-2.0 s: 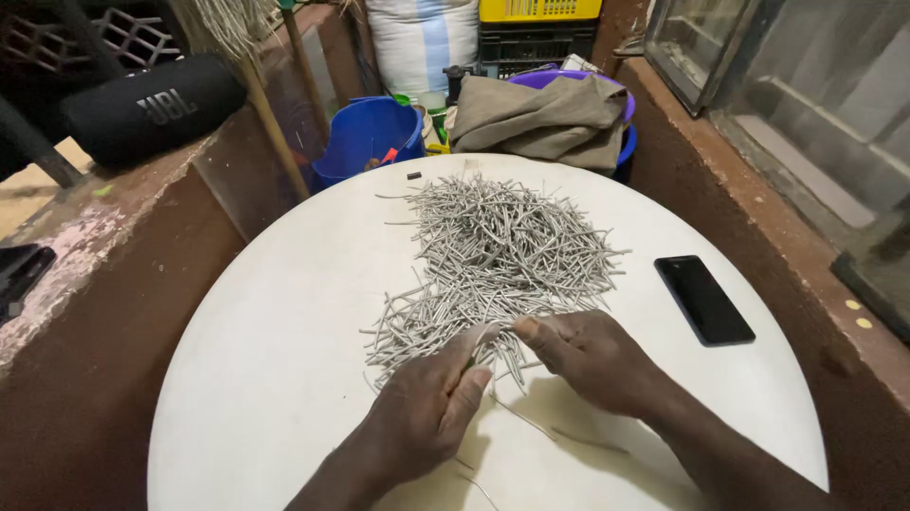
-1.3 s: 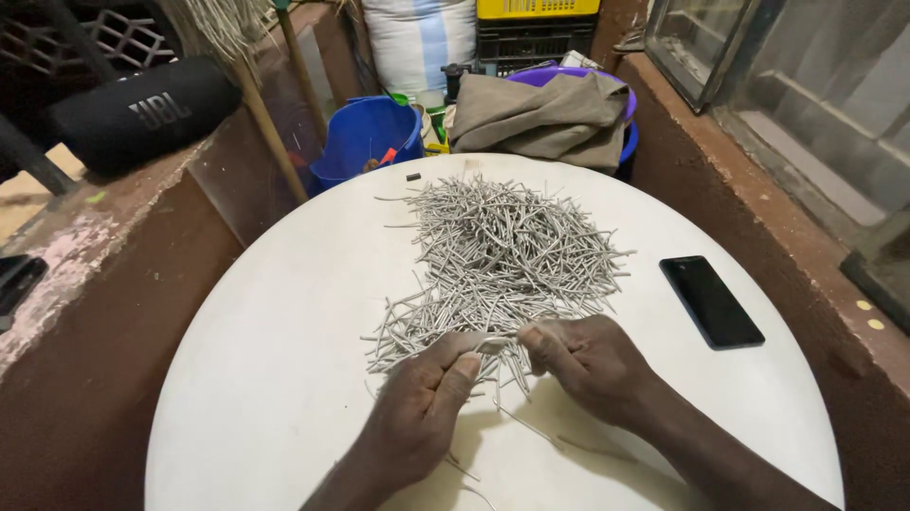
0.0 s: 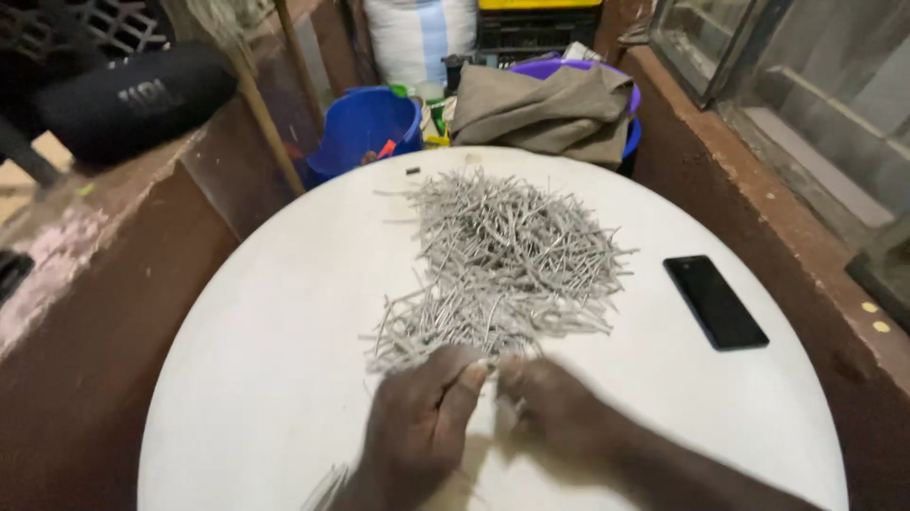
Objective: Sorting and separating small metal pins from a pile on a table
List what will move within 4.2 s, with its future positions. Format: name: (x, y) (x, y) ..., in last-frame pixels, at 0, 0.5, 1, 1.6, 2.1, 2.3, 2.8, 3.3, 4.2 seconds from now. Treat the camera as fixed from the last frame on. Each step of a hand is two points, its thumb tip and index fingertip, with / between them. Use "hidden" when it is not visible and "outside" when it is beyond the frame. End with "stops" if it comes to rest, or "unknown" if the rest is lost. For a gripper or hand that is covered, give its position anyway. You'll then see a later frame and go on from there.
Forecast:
small bundle of grey metal wires: (491, 366) (488, 370) (482, 360) (489, 376) (499, 363) (499, 351) (506, 353) (511, 380) (517, 359)
left hand: (475, 371)/(480, 380) (477, 370)/(492, 373) (466, 359)/(478, 379) (473, 376)/(478, 380) (473, 375)/(474, 361) (470, 355)/(465, 347) (480, 378)/(504, 353) (514, 414)/(510, 419) (458, 350)/(455, 335)
right hand: (494, 401)/(508, 427) (475, 393)/(487, 435) (475, 398)/(490, 419) (496, 373)/(511, 439) (499, 400)/(495, 377) (521, 361)/(508, 338) (538, 320)/(535, 332) (510, 397)/(520, 397) (495, 388)/(503, 290)

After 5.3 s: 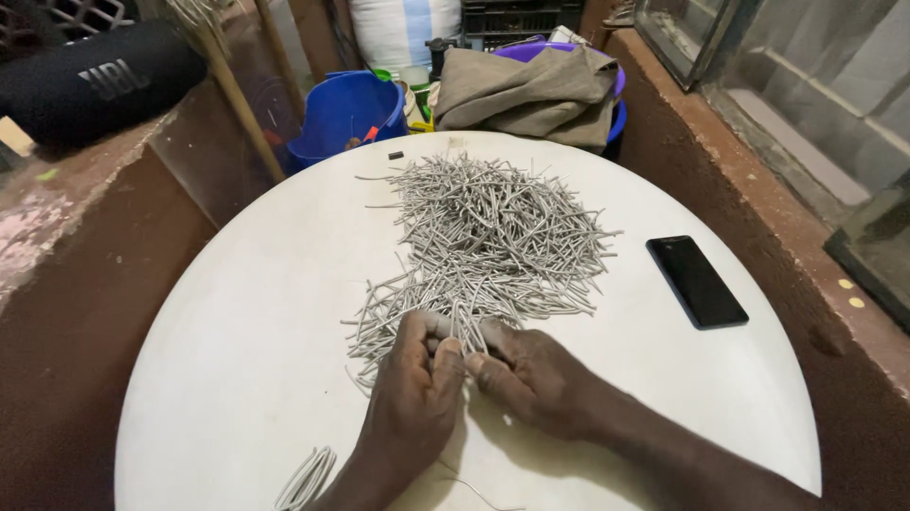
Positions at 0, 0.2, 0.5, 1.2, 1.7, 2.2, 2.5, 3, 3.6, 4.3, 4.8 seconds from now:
small bundle of grey metal wires: (468, 336) (474, 347) (476, 339) (484, 348) (481, 320) (506, 326) (512, 329) (476, 330) (475, 331) (492, 342) (465, 359)
left hand: (454, 339)/(456, 350) (455, 346)/(452, 361) (457, 340)/(469, 369) (460, 354)/(456, 362) (463, 351)/(471, 363) (444, 350)/(449, 362) (441, 340)/(448, 348) (432, 336)/(459, 338) (438, 340)/(469, 337) (475, 397)/(476, 352) (405, 324)/(442, 314)
right hand: (463, 357)/(482, 393) (489, 349)/(521, 359) (490, 353)/(491, 359) (507, 370)/(522, 359) (485, 324)/(474, 321) (490, 346)/(496, 352) (535, 351)/(505, 356) (528, 312)/(521, 403) (503, 322)/(518, 351) (524, 325)/(566, 353) (479, 377)/(465, 375)

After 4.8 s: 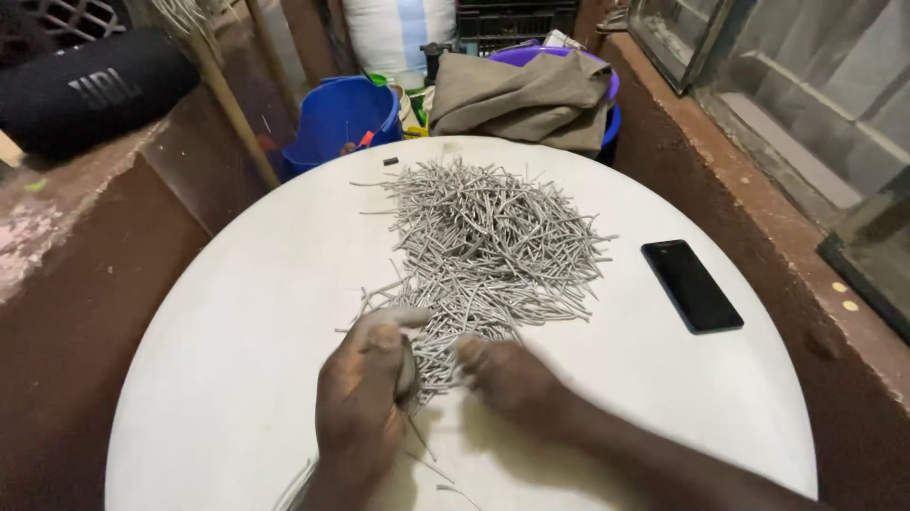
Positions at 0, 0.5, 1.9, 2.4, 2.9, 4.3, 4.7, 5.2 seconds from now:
small bundle of grey metal wires: (456, 363) (456, 366) (486, 352) (469, 329) (459, 335) (442, 356) (472, 328) (461, 333)
left hand: (393, 330)/(431, 319) (386, 333)/(414, 311) (463, 376)/(466, 374) (438, 355)/(438, 346) (440, 349)/(438, 342) (438, 359)/(433, 357) (444, 353)/(432, 371) (431, 344)/(422, 387)
right hand: (471, 381)/(456, 380) (456, 341)/(470, 370) (511, 339)/(504, 299) (507, 305)/(515, 365) (478, 324)/(515, 377) (453, 349)/(476, 416) (494, 315)/(521, 329) (492, 317)/(481, 316)

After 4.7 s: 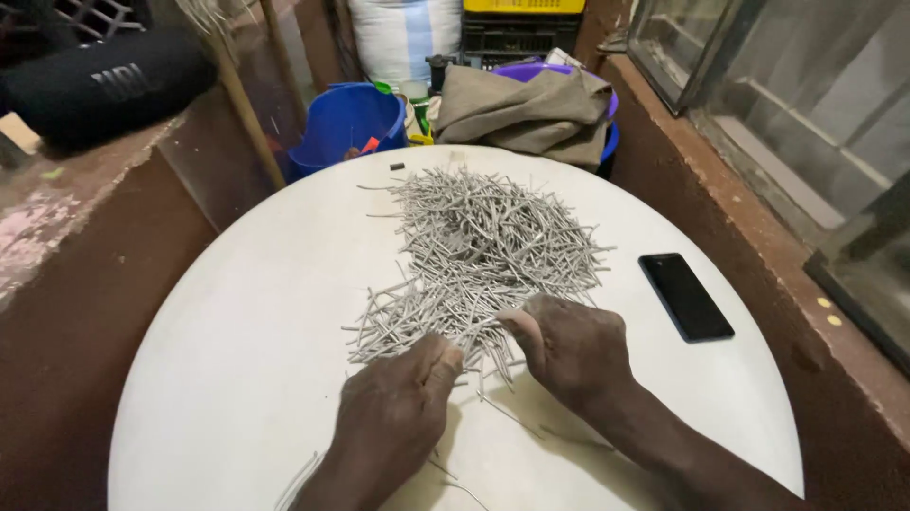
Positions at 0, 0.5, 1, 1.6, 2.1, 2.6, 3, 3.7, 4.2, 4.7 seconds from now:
small bundle of grey metal wires: (483, 334) (470, 339) (475, 343) (473, 349) (487, 379) (505, 360) (504, 372) (517, 386) (502, 376) (478, 377)
left hand: (456, 356)/(442, 374) (444, 347)/(433, 389) (450, 351)/(454, 369) (455, 351)/(465, 336) (482, 384)/(468, 386) (471, 370)/(474, 370) (479, 380)/(468, 394) (512, 407)/(517, 423) (484, 385)/(464, 412) (451, 356)/(446, 390)
right hand: (505, 321)/(530, 337) (501, 324)/(489, 324) (490, 329)/(512, 367) (489, 339)/(466, 354) (483, 363)/(512, 393) (510, 320)/(517, 346) (502, 323)/(506, 342) (505, 352)/(509, 372) (486, 312)/(521, 338) (496, 396)/(501, 413)

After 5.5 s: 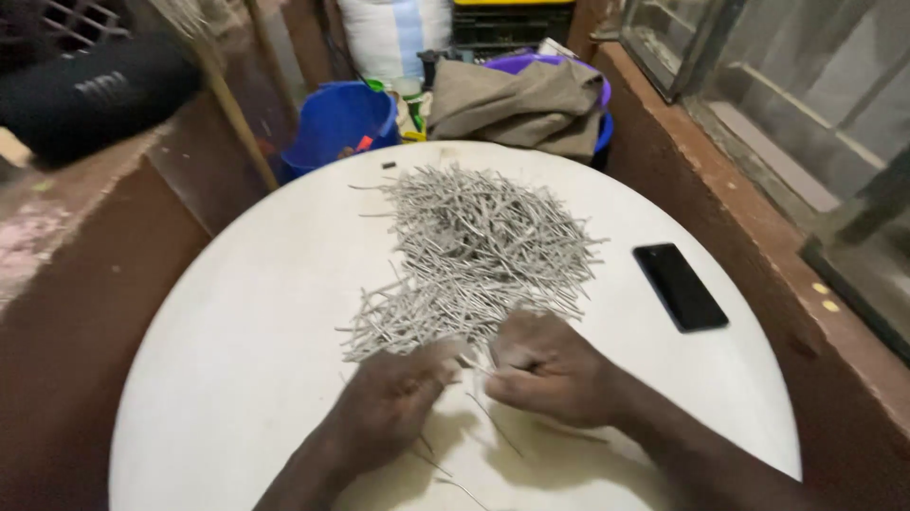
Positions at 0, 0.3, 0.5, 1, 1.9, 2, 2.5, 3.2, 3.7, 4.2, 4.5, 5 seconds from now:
small bundle of grey metal wires: (475, 366) (470, 369) (458, 356) (470, 366) (455, 363) (477, 367) (466, 349) (472, 343) (475, 336) (469, 345) (451, 343) (451, 331)
left hand: (451, 373)/(463, 378) (452, 363)/(451, 381) (441, 342)/(462, 353) (455, 363)/(460, 372) (436, 346)/(458, 349) (457, 364)/(473, 375) (437, 367)/(448, 340) (459, 360)/(466, 339) (462, 357)/(462, 358) (449, 355)/(457, 392) (423, 333)/(407, 374) (418, 331)/(435, 348)
right hand: (479, 380)/(539, 382) (478, 399)/(515, 411) (453, 381)/(472, 379) (477, 392)/(521, 404) (450, 387)/(474, 391) (486, 385)/(532, 400) (466, 364)/(516, 372) (485, 351)/(472, 339) (489, 324)/(483, 336) (478, 343)/(473, 373) (475, 376)/(494, 388) (495, 324)/(486, 380)

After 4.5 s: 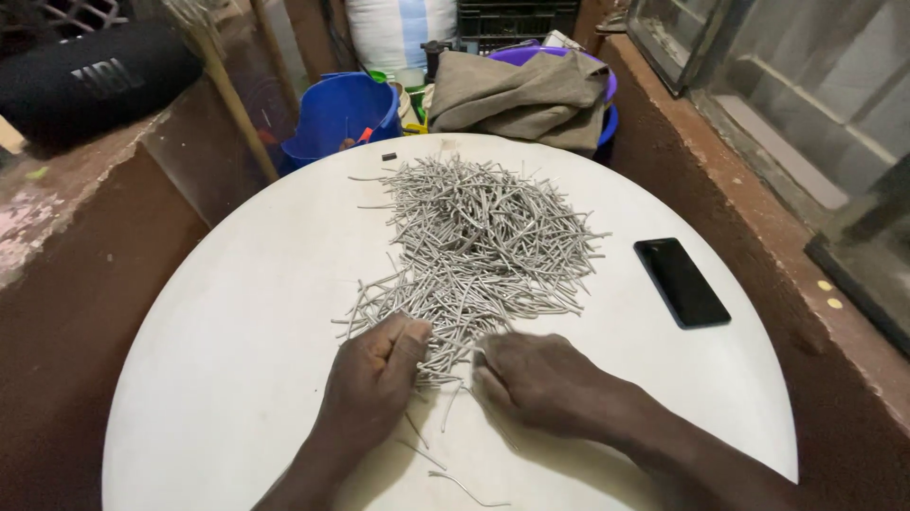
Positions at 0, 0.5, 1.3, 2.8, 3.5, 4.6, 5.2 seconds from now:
small bundle of grey metal wires: (452, 338) (452, 325) (487, 358) (500, 369) (471, 347) (461, 341) (469, 356)
left hand: (423, 327)/(407, 368) (418, 325)/(435, 342) (458, 364)/(476, 385) (470, 388)/(483, 395) (439, 359)/(465, 362) (437, 346)/(444, 348) (465, 371)/(489, 352)
right hand: (476, 371)/(495, 383) (496, 319)/(487, 375) (509, 342)/(509, 362) (523, 363)/(533, 396) (498, 344)/(495, 376) (479, 342)/(484, 385) (473, 366)/(498, 416)

